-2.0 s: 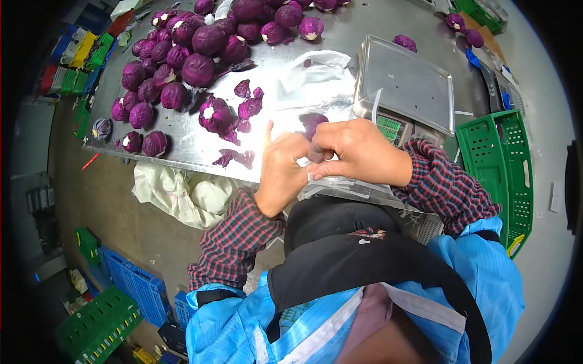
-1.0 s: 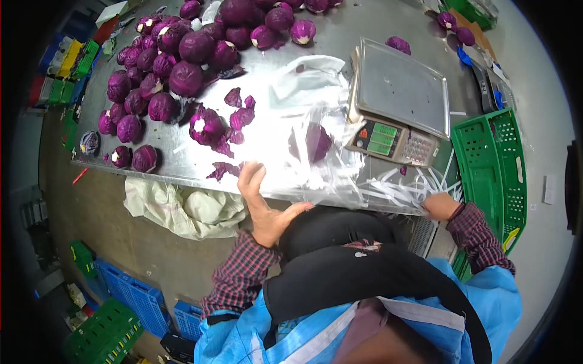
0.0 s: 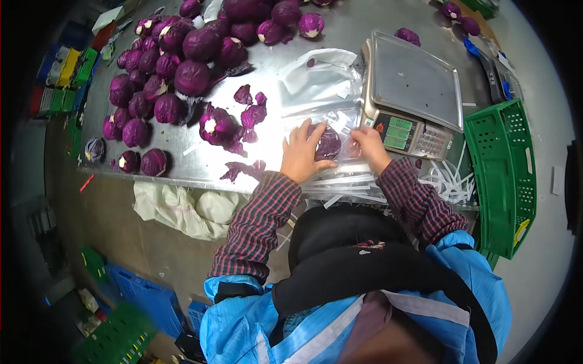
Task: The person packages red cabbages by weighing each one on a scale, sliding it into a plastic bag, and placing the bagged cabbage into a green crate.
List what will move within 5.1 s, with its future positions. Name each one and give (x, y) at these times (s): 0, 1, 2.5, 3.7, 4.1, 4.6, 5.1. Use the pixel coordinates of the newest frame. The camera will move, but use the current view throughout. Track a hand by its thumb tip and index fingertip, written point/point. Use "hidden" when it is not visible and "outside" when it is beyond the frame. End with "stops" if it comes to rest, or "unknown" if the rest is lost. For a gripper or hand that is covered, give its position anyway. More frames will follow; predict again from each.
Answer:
red cabbage: (323, 143) (508, 160) hidden hidden hidden hidden hidden
red cabbage: (450, 10) (450, 10) (450, 10) (450, 10) (440, 16) (439, 23) (437, 48)
large red cabbage: (470, 25) (470, 25) (472, 23) (434, 29) (398, 20) (370, 10) (370, 10)
clear plastic bag: (330, 136) (487, 167) hidden hidden hidden hidden hidden
left hand: (334, 167)/(323, 125) (480, 155)/(465, 152) (431, 40)/(428, 38) (423, 36)/(423, 33) (425, 36)/(427, 34) (423, 62)/(421, 59) (374, 157)/(368, 153)
right hand: (352, 129)/(352, 128) (512, 165)/(494, 145) (471, 23)/(479, 26) (451, 16)/(455, 11) (444, 24)/(442, 7) (443, 29)/(443, 10) (444, 41)/(441, 32)

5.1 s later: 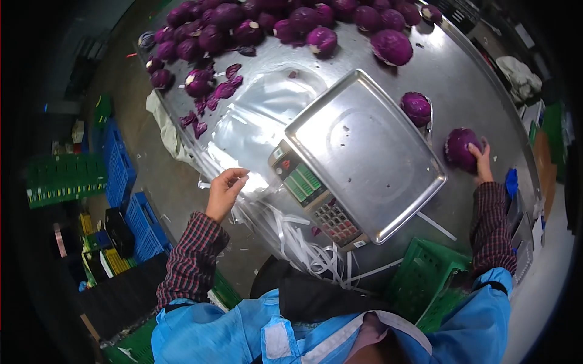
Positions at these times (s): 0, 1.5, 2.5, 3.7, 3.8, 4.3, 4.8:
red cabbage: (462, 148) (364, 145) (310, 139) (186, 149) (183, 143) (170, 137) (169, 137)
clear plastic bag: hidden (242, 158) (203, 178) (190, 138) (187, 133) (169, 152) (151, 148)
white adhesive backing strip: hidden hidden (256, 176) (214, 145) (217, 139) (174, 143) hidden
left hand: (245, 178)/(247, 173) (235, 150)/(235, 147) (202, 155)/(205, 154) (183, 95)/(182, 101) (189, 100)/(183, 104) (170, 163)/(173, 149) (165, 156)/(157, 136)
right hand: (470, 144)/(482, 136) (341, 149)/(391, 139) (252, 189)/(251, 183) (220, 164)/(225, 162) (219, 155)/(218, 156) (157, 173)/(168, 171) (143, 162)/(147, 150)

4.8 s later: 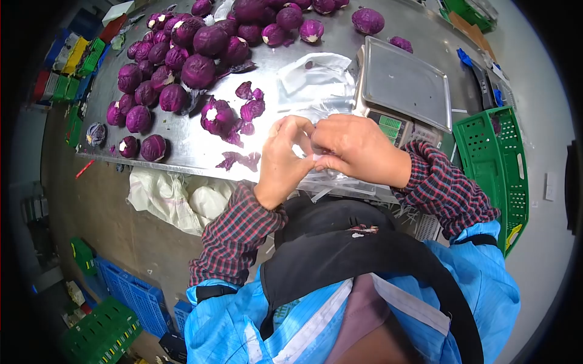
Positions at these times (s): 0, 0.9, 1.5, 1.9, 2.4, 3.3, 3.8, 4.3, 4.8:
red cabbage: (325, 127) (321, 128) (328, 133) (316, 137) (304, 139) (312, 137) (320, 136) stops
clear plastic bag: (310, 153) (314, 143) (323, 143) (329, 146) (306, 161) (311, 138) (322, 140) (317, 137) (322, 141)
left hand: (322, 157)/(311, 133) (324, 156)/(318, 113) (327, 156)/(328, 114) (308, 170)/(303, 137) (282, 173)/(220, 161) (281, 156)/(278, 157) (296, 165)/(295, 162) (278, 168)/(276, 167) (278, 163)/(278, 160)
right hand: (317, 171)/(324, 147) (320, 160)/(327, 145) (330, 161)/(339, 149) (461, 189)/(460, 182) (299, 149)/(283, 130) (318, 116)/(323, 116) (318, 127)/(307, 119) (345, 120)/(346, 118) (359, 121)/(338, 88)

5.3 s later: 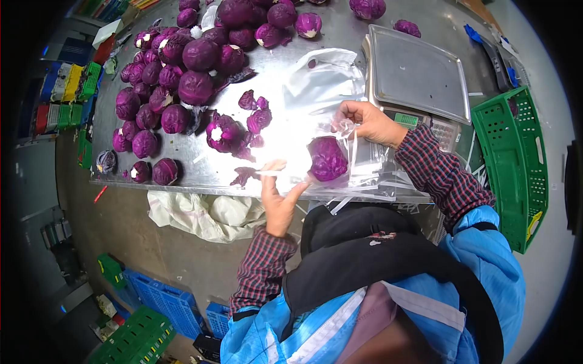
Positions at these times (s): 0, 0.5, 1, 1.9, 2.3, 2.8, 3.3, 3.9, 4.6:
red cabbage: (327, 158) (314, 144) (325, 144) (533, 160) (537, 146) hidden hidden hidden hidden
large red cabbage: (367, 8) (367, 8) (367, 8) (367, 8) (367, 8) (367, 8) (369, 6) (350, 10) (415, 63)
clear plastic bag: (323, 155) (322, 153) (331, 152) (527, 154) (536, 145) hidden hidden hidden hidden
clear plastic bag: hidden hidden hidden hidden hidden (340, 141) (330, 140) stops
left hand: (300, 179)/(281, 162) (270, 164)/(277, 164) (333, 164)/(328, 128) (490, 171)/(490, 149) (452, 153)/(440, 141) (342, 160)/(335, 154) (320, 153)/(316, 151) (315, 145)/(311, 142) (296, 134)/(296, 128)
right hand: (339, 137)/(342, 129) (363, 135)/(366, 137) (337, 139)/(341, 119) (544, 167)/(531, 149) (547, 147)/(540, 143) (515, 57)/(518, 50) outside (348, 1)/outside (418, 66)/(424, 37)

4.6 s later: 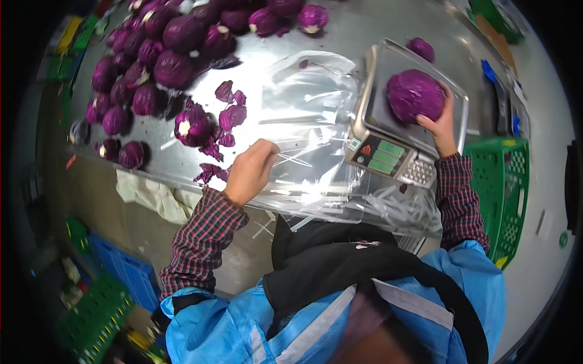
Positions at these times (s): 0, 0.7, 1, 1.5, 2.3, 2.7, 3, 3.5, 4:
large red cabbage: (415, 96) (399, 97) (399, 97) (399, 97) (378, 168) (339, 195) (311, 214) (308, 218) (307, 222)
clear plastic bag: (305, 168) (316, 198) (315, 188) (378, 142) (388, 172) (330, 217) (326, 232) (310, 236) (317, 235)
white adhesive backing strip: hidden hidden hidden (430, 133) (423, 157) (372, 183) (367, 201) (359, 232) (414, 225)
left hand: (274, 157)/(275, 151) (302, 175)/(309, 178) (299, 162)/(309, 151) (376, 103)/(371, 104) (349, 130)/(352, 138) (312, 215)/(340, 203) (323, 235)/(317, 231) (313, 242)/(309, 244) (306, 255)/(302, 258)
right hand: (419, 114)/(437, 81) (327, 230)/(328, 206) (341, 199)/(342, 174) (424, 137)/(421, 130) (418, 198)/(418, 192) (350, 226)/(349, 218) (332, 236)/(336, 220) (317, 265)/(320, 259) (419, 224)/(418, 220)

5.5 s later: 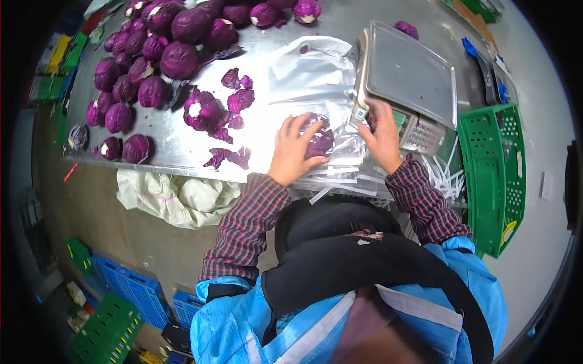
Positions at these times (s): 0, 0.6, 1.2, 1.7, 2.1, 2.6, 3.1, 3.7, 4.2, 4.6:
large red cabbage: (316, 137) (328, 126) (511, 172) (491, 153) hidden hidden hidden hidden hidden hidden
dark red cabbage: outside outside outside outside outside outside outside (402, 47) (417, 56) (417, 56)
clear plastic bag: (332, 141) (338, 115) (510, 173) (492, 149) hidden hidden hidden hidden hidden hidden
clear plastic bag: hidden hidden hidden hidden (321, 134) (307, 129) (303, 113) (313, 104) (333, 137) (364, 115)
left hand: (323, 162)/(321, 123) (298, 106)/(319, 115) (505, 171)/(499, 158) (398, 153)/(394, 148) (318, 149)/(316, 144) (311, 151)/(306, 142) (309, 137)/(303, 133) (294, 117)/(302, 115) (313, 114)/(330, 114) (369, 82)/(365, 92)
right hand: (358, 122)/(362, 115) (389, 99)/(372, 89) (522, 170)/(517, 160) (495, 161)/(489, 159) (497, 101)/(497, 94) outside outside (394, 50)/(415, 33) (372, 142)/(362, 129) (421, 116)/(412, 112)

